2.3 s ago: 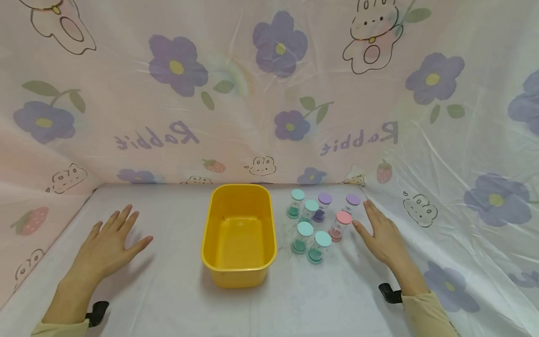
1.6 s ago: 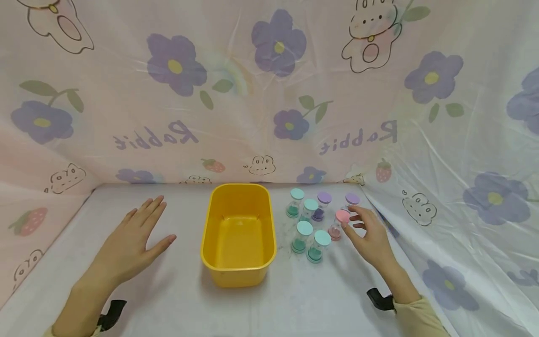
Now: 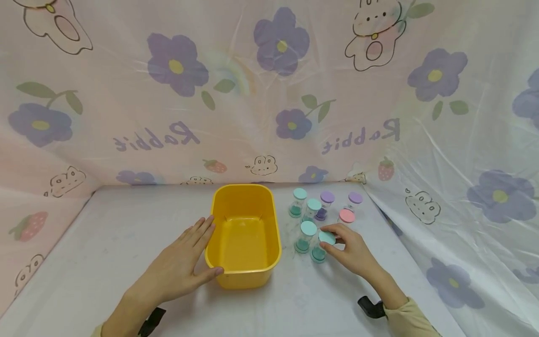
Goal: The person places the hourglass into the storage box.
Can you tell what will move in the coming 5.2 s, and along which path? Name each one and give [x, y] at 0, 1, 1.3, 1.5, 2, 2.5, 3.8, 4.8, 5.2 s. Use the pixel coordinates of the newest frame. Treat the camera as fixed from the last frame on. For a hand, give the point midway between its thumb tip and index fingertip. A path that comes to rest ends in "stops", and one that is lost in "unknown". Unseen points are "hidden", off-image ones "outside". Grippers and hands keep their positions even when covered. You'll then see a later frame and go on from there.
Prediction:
teal hourglass: [323, 247] [332, 238] [331, 226] [326, 217] [302, 200] [263, 196] [233, 210] [231, 215] [231, 215]
right hand: [323, 239] [337, 229] [338, 216] [333, 209] [308, 191] [268, 189] [229, 203] [227, 208] [227, 208]

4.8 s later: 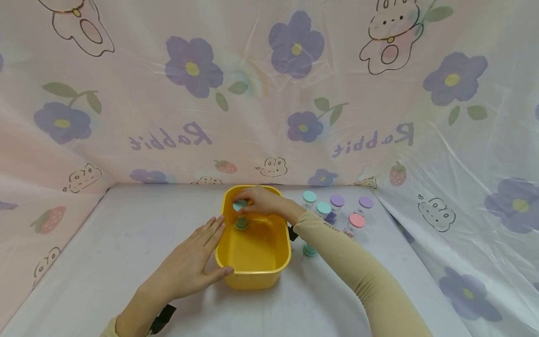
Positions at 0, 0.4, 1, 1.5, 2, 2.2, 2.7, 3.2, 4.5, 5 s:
teal hourglass: [311, 246] [311, 246] [311, 246] [311, 246] [311, 246] [311, 246] [311, 246] [317, 241] [322, 229] [315, 213]
right hand: [237, 208] [237, 208] [245, 201] [269, 195] [302, 202] [310, 212] [318, 230] [317, 235] [325, 220] [320, 201]

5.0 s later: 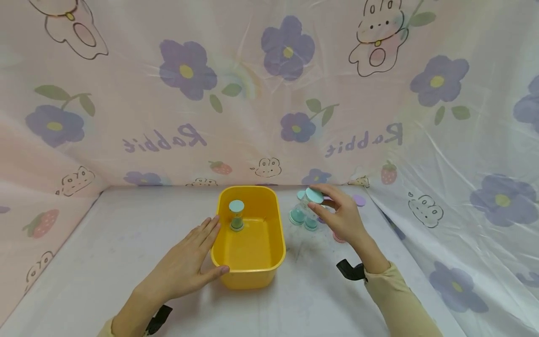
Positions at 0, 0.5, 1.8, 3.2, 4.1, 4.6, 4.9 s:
teal hourglass: [306, 207] [286, 201] [244, 220] [233, 230] stops
right hand: [313, 199] [293, 192] [242, 215] [231, 227] [236, 219] [263, 206] [292, 200]

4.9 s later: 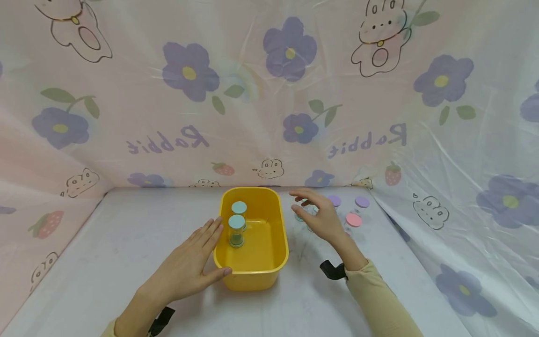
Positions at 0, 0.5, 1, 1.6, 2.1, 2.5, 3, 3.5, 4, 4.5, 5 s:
pink hourglass: [349, 227] [349, 227] [349, 227] [349, 229] [347, 229] [344, 225] [339, 216] [322, 208] [300, 203] [276, 214] [255, 229]
right hand: [294, 201] [339, 204] [356, 214] [354, 220] [354, 220] [353, 215] [348, 208] [330, 198] [306, 193] [278, 204] [254, 223]

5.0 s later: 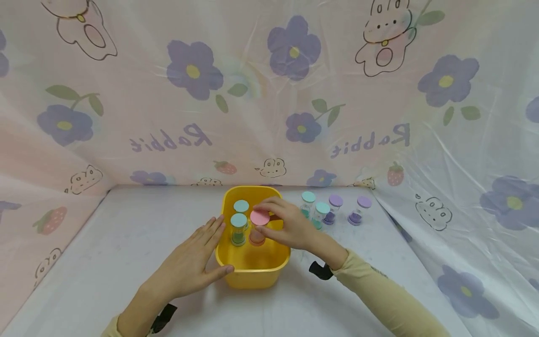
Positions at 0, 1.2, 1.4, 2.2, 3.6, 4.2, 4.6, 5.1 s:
pink hourglass: [258, 227] [236, 248] stops
right hand: [257, 222] [235, 244] [234, 244] [237, 241] [335, 196] [369, 201] stops

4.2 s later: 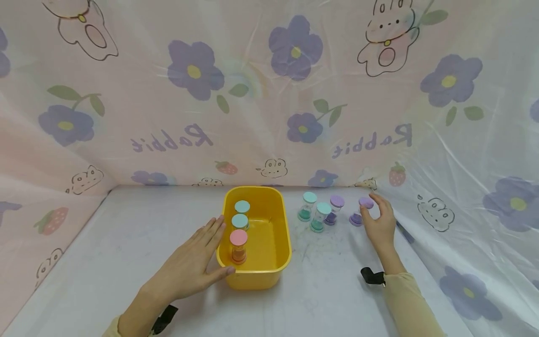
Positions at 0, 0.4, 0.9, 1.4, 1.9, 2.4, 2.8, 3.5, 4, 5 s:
purple hourglass: [361, 212] [361, 211] [360, 212] [360, 214] [357, 217] [350, 217] [339, 213] [304, 215] [273, 234] [250, 260]
right hand: [371, 202] [370, 202] [370, 204] [370, 206] [366, 208] [359, 207] [349, 202] [312, 202] [275, 221] [252, 257]

